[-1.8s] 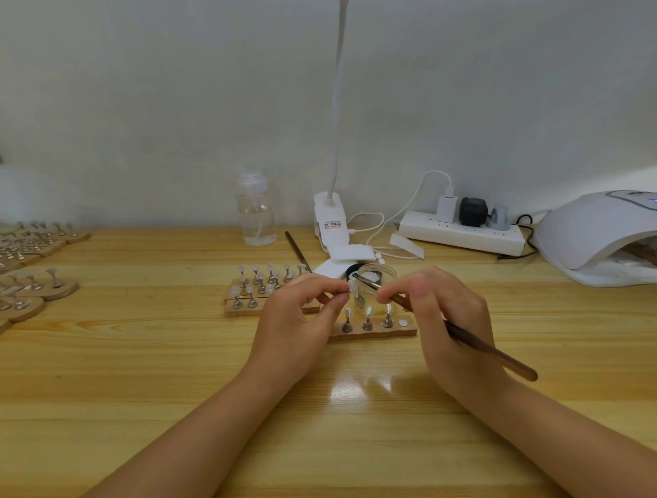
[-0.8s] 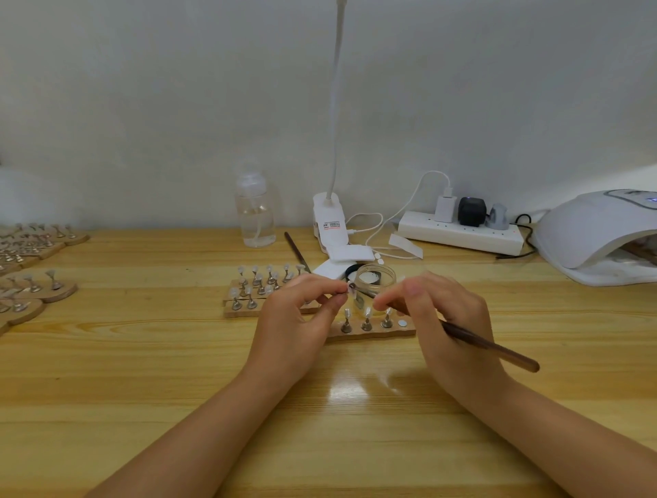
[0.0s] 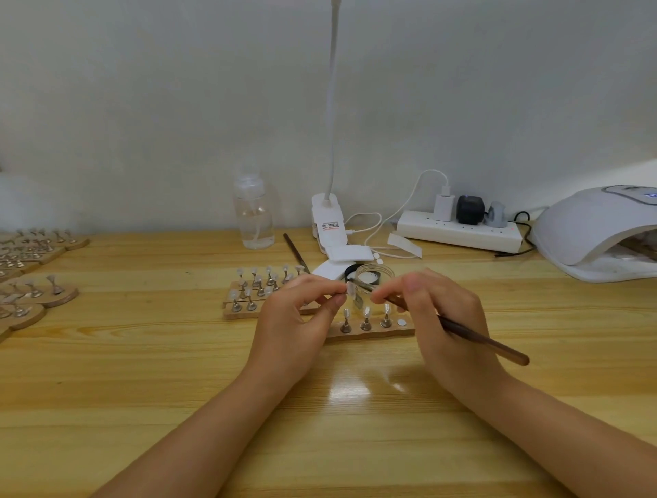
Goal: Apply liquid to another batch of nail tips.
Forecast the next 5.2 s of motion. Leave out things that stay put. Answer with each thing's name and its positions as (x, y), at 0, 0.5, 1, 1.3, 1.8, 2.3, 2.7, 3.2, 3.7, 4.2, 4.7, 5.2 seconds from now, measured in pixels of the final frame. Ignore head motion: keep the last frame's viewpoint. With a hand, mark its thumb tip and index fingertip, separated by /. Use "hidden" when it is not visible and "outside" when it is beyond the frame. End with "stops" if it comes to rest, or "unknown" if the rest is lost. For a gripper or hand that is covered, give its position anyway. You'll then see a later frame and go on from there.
brown-handled nail brush: (440, 320) (445, 326) (458, 328) (440, 327) (446, 316) (431, 332) (431, 329) (441, 332) (443, 334) (449, 333) (452, 322) (450, 315)
left hand: (345, 298)/(357, 283) (344, 299)/(356, 285) (343, 300)/(355, 286) (344, 300)/(354, 287) (338, 293)/(342, 286) (342, 294)/(344, 292) stops
right hand: (410, 272)/(372, 295) (410, 274)/(375, 303) (420, 273)/(382, 309) (407, 275)/(371, 304) (415, 270)/(381, 288) (394, 283)/(363, 304) (398, 282)/(364, 303) (404, 280)/(367, 313) (407, 281)/(368, 318) (414, 277)/(374, 310) (419, 271)/(377, 302) (419, 267)/(376, 297)

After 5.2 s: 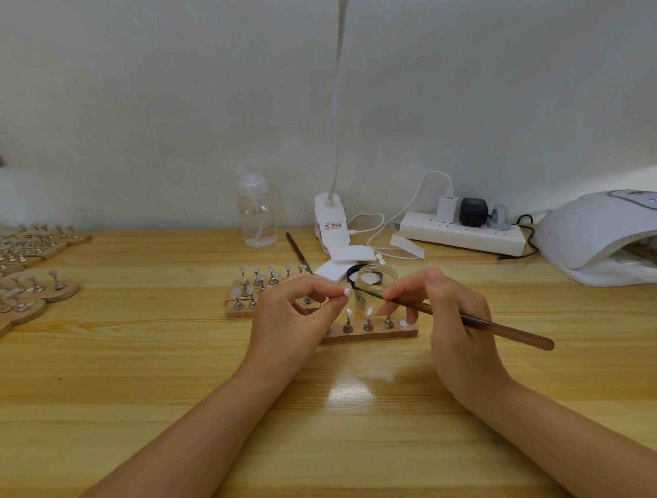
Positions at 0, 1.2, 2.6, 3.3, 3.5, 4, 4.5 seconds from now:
brown-handled nail brush: (455, 317) (459, 318) (450, 332) (434, 327) (446, 335) (445, 333) (451, 327)
right hand: (424, 268)/(380, 297) (426, 270)/(380, 301) (412, 279)/(372, 315) (400, 280)/(365, 303) (410, 284)/(372, 317) (413, 280)/(372, 312) (424, 277)/(375, 307)

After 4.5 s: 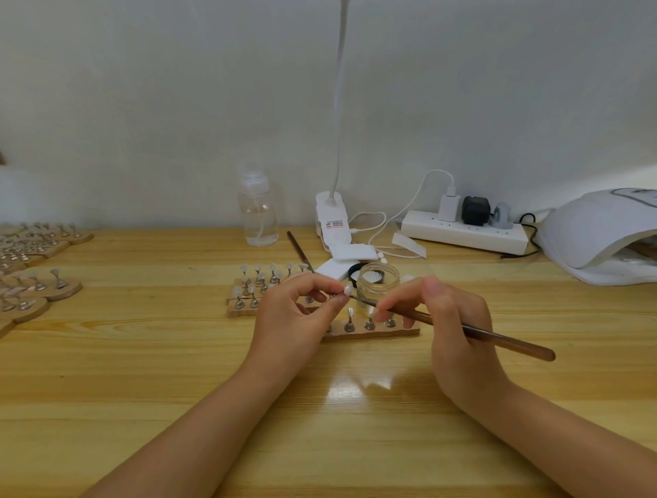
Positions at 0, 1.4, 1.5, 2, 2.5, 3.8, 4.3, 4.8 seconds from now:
left hand: (349, 296)/(353, 290) (349, 293)/(358, 284) (350, 294)/(359, 286) (349, 295)/(360, 282) (350, 295)/(361, 281) (350, 293)/(362, 277) (350, 295)/(364, 283) (348, 296)/(362, 284)
right hand: (426, 276)/(377, 306) (417, 275)/(374, 296) (410, 277)/(370, 297) (409, 276)/(372, 299) (414, 272)/(373, 295) (418, 273)/(378, 301) (419, 274)/(381, 308) (423, 276)/(382, 309)

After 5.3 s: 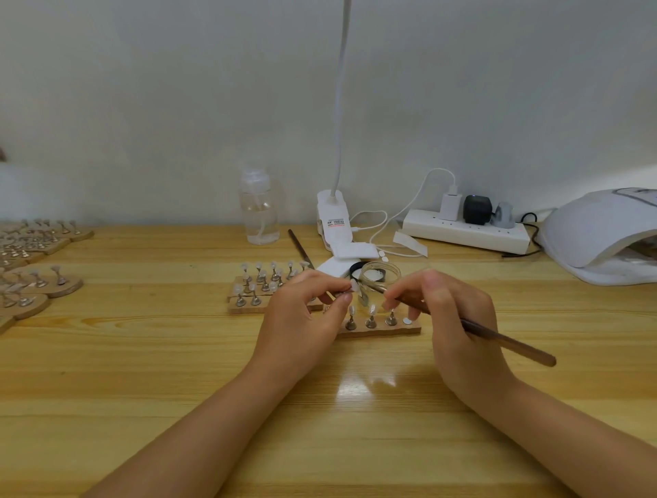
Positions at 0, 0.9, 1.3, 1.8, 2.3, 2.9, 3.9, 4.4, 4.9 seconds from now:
right hand: (424, 272)/(384, 302) (415, 274)/(376, 297) (411, 275)/(372, 306) (418, 275)/(380, 304) stops

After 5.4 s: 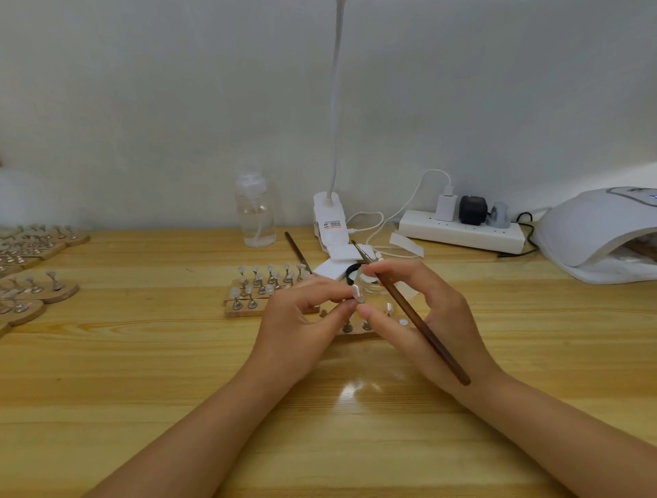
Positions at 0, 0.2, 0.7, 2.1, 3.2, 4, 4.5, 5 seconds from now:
brown-handled nail brush: (412, 314) (410, 325) (443, 316) (449, 324) (439, 349) (487, 324) (490, 308) (453, 313)
nail tip on a small metal stand: (355, 294) (362, 300) (396, 282) (406, 310) hidden (408, 309) stops
left hand: (357, 303)/(370, 290) (363, 310)/(374, 289) (374, 317)/(371, 281) (340, 334)/(339, 296) (343, 334)/(340, 306) (343, 332)/(339, 302) (343, 331)/(339, 300) (343, 326)/(335, 292)
right hand: (353, 309)/(361, 265) (351, 313)/(355, 279) (382, 290)/(392, 267) (395, 317)/(399, 294) (378, 301)/(377, 327) (443, 266)/(413, 313) (453, 254)/(430, 273) (434, 296)/(418, 276)

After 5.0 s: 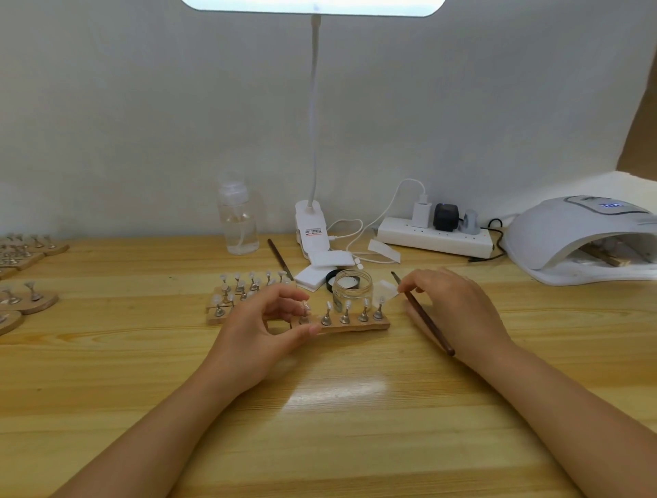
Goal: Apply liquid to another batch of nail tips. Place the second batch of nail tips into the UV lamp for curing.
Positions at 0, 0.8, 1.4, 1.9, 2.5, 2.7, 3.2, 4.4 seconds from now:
brown-handled nail brush: (424, 315) (399, 318) stops
nail tip on a small metal stand: (379, 309) (390, 299) (610, 227) outside outside outside hidden hidden
wooden holder strip with nail tips: (343, 322) (346, 313) (550, 251) (655, 258) (628, 277) (625, 269) (602, 258) (583, 259)
left hand: (320, 330)/(312, 298) (324, 324)/(313, 292) (534, 254)/(520, 226) (634, 250)/(621, 221) (609, 254)/(607, 231) (613, 268)/(631, 264) (585, 260)/(572, 223) (575, 255)/(560, 223)
right hand: (407, 300)/(392, 281) (401, 299)/(388, 288) (593, 261)/(589, 237) outside outside (656, 276)/outside (603, 246)/(612, 255) (618, 251)/(619, 257)

